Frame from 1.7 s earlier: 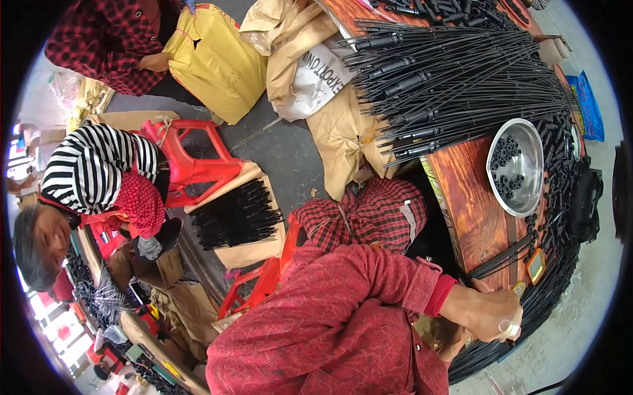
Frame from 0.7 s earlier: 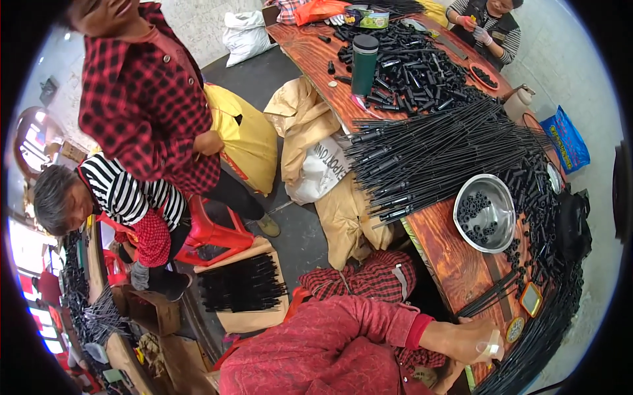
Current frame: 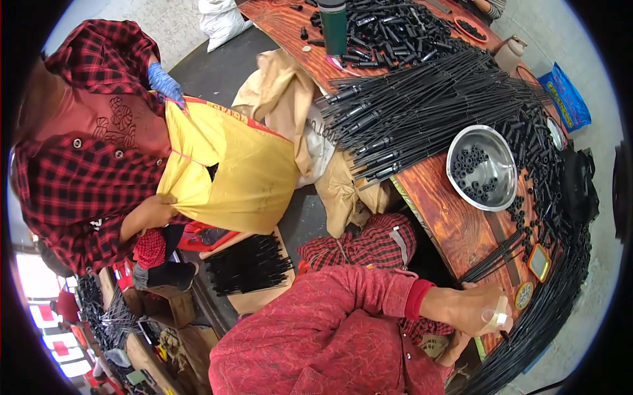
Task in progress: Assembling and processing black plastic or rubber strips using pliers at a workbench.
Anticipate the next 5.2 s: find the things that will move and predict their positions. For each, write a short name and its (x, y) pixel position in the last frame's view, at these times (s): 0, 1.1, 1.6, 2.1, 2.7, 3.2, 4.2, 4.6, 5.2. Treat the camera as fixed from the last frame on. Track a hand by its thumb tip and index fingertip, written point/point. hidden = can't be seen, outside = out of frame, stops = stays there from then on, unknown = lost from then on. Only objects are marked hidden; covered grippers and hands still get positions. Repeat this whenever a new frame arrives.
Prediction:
bundle of thin black ribs: (480, 272) (475, 270) (497, 280) (510, 296) (511, 277) (503, 261) (501, 259) (503, 259) (507, 271)
left hand: (494, 337)/(492, 330) (486, 327)/(501, 327) (490, 315)/(502, 315) (491, 312)/(500, 311) (489, 320)/(502, 317) (502, 321)/(513, 314) (502, 321)/(510, 313) (505, 319)/(509, 311) (498, 319)/(506, 311)

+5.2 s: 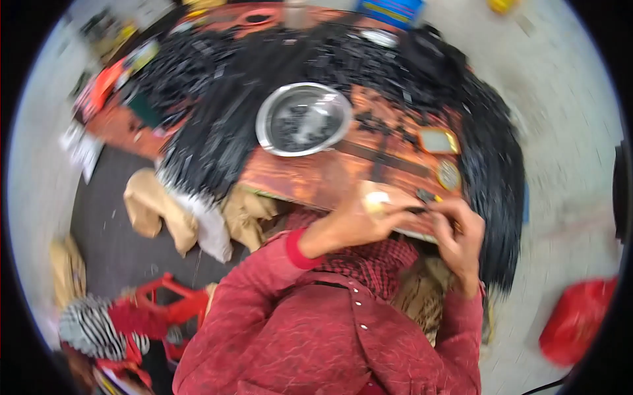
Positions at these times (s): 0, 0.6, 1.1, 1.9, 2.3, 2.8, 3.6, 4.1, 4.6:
bundle of thin black ribs: (381, 178) (406, 192) (403, 190) (404, 189) (404, 186) (403, 183) (394, 176) (402, 176) (392, 184)
thin metal wire: hidden (430, 219) (427, 216) (423, 217) hidden hidden hidden hidden (407, 199)
left hand: (413, 220)/(417, 207) (414, 222)/(421, 212) (412, 219)/(418, 210) (410, 223)/(420, 213) (408, 224)/(416, 214) (408, 224)/(416, 214) (373, 231)/(384, 209) (383, 223)/(394, 194) (368, 231)/(389, 194)
right hand: (438, 215)/(436, 208) (435, 221)/(435, 213) (432, 219)/(432, 210) (426, 224)/(434, 215) (419, 223)/(426, 210) (412, 219)/(420, 207) (402, 210)/(413, 203) (408, 221)/(421, 200) (426, 208)/(433, 195)

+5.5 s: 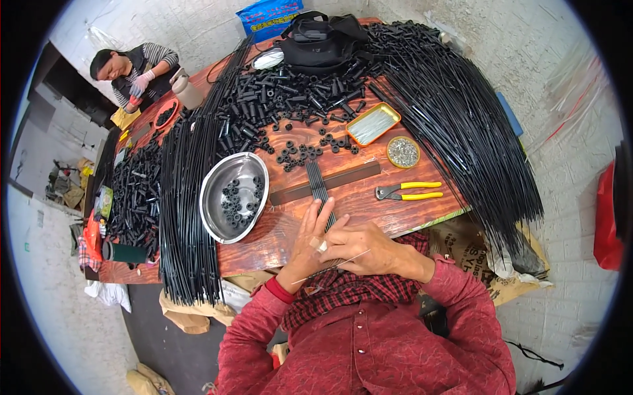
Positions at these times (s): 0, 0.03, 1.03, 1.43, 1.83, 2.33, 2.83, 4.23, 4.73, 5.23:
bundle of thin black ribs: (325, 209) (326, 209) (329, 230) (333, 229) (334, 227) hidden hidden (332, 228) stops
thin metal wire: (331, 267) (332, 266) (329, 289) (350, 293) (361, 291) hidden hidden (362, 292) (364, 293) (375, 288)
right hand: (331, 267)/(329, 255) (330, 266)/(328, 255) (394, 143)/(393, 139) (372, 130)/(373, 127) (372, 123)/(372, 119) (336, 157)/(326, 154) (332, 158)/(326, 155) (328, 159)/(325, 157) stops

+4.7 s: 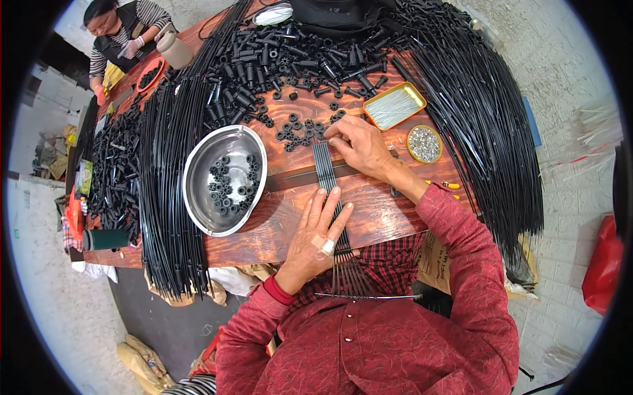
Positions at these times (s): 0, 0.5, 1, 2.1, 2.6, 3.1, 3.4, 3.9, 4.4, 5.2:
bundle of thin black ribs: (336, 221) (336, 217) (337, 216) (365, 196) (359, 193) (360, 200) (361, 197) (350, 202) (334, 201) (332, 223)
thin metal wire: (366, 296) (377, 292) (400, 275) hidden hidden hidden hidden hidden (387, 235) (351, 276)
left hand: (358, 250)/(351, 204) (348, 245)/(351, 204) (352, 249)/(349, 201) (376, 234)/(363, 185) (375, 231)/(362, 186) (374, 232)/(363, 184) (378, 233)/(363, 183) (371, 241)/(360, 193) (356, 246)/(353, 199) (345, 245)/(349, 212)
right hand: (334, 138)/(332, 135) (333, 137)/(330, 133) (333, 136)/(326, 135) (355, 118)/(349, 115) (356, 118)/(350, 114) (354, 113)/(349, 110) (358, 115)/(353, 112) (356, 125)/(352, 121) (356, 142)/(352, 134) (342, 295)/(330, 276)

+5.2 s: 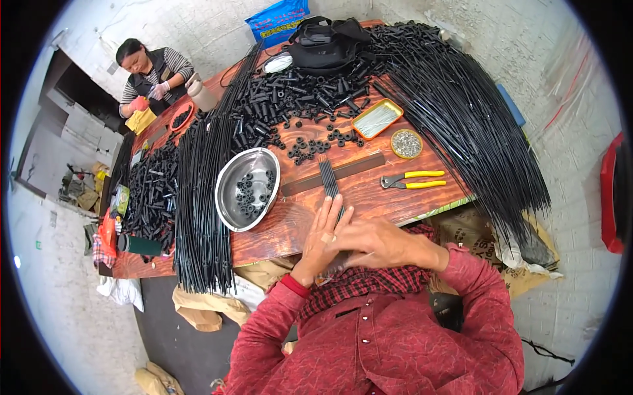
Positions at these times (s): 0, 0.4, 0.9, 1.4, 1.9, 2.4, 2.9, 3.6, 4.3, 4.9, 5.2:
bundle of thin black ribs: (336, 212) (337, 220) (340, 230) (347, 227) (344, 220) (350, 223) (356, 216) (372, 193) (366, 202) (357, 210) (353, 211)
thin metal wire: (357, 259) (339, 279) (341, 305) (368, 290) (386, 273) (394, 277) (415, 241) hidden hidden hidden hidden
left hand: (353, 239)/(352, 207) (351, 243)/(353, 213) (352, 250)/(350, 220) (367, 257)/(357, 216) (363, 246)/(355, 210) (367, 248)/(355, 210) (366, 241)/(363, 206) (388, 219)/(374, 181) (382, 228)/(366, 193) (376, 238)/(360, 201) (375, 243)/(361, 206)
right hand: (346, 269)/(334, 250) (344, 271)/(337, 263) (353, 278)/(337, 262) (375, 126)/(375, 122) (376, 120)/(377, 116) (373, 114)/(371, 112) (385, 101)/(387, 100) (391, 101)/(394, 99) (395, 128)/(401, 125) (401, 138)/(405, 136) (406, 149)/(411, 148)

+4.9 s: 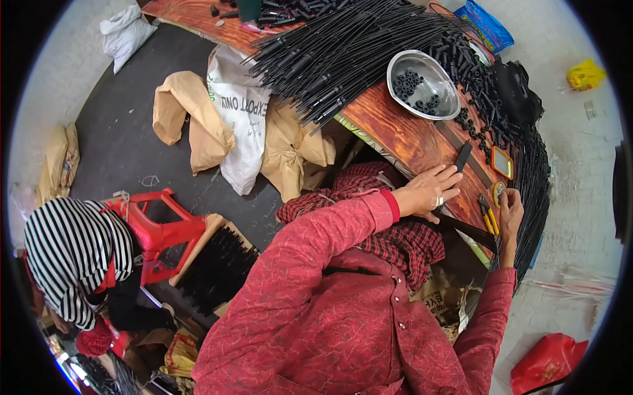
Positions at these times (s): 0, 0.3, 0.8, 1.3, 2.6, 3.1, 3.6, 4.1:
bundle of thin black ribs: (447, 193) (447, 191) (441, 188) hidden (425, 212) (428, 211) (427, 212) hidden
thin metal wire: hidden hidden (420, 249) hidden (399, 283) (403, 288) (407, 293) hidden
right hand: (505, 193)/(505, 194) (502, 201)/(503, 203) (491, 180)/(493, 178) (473, 155)/(473, 152) (467, 152)/(462, 150) stops

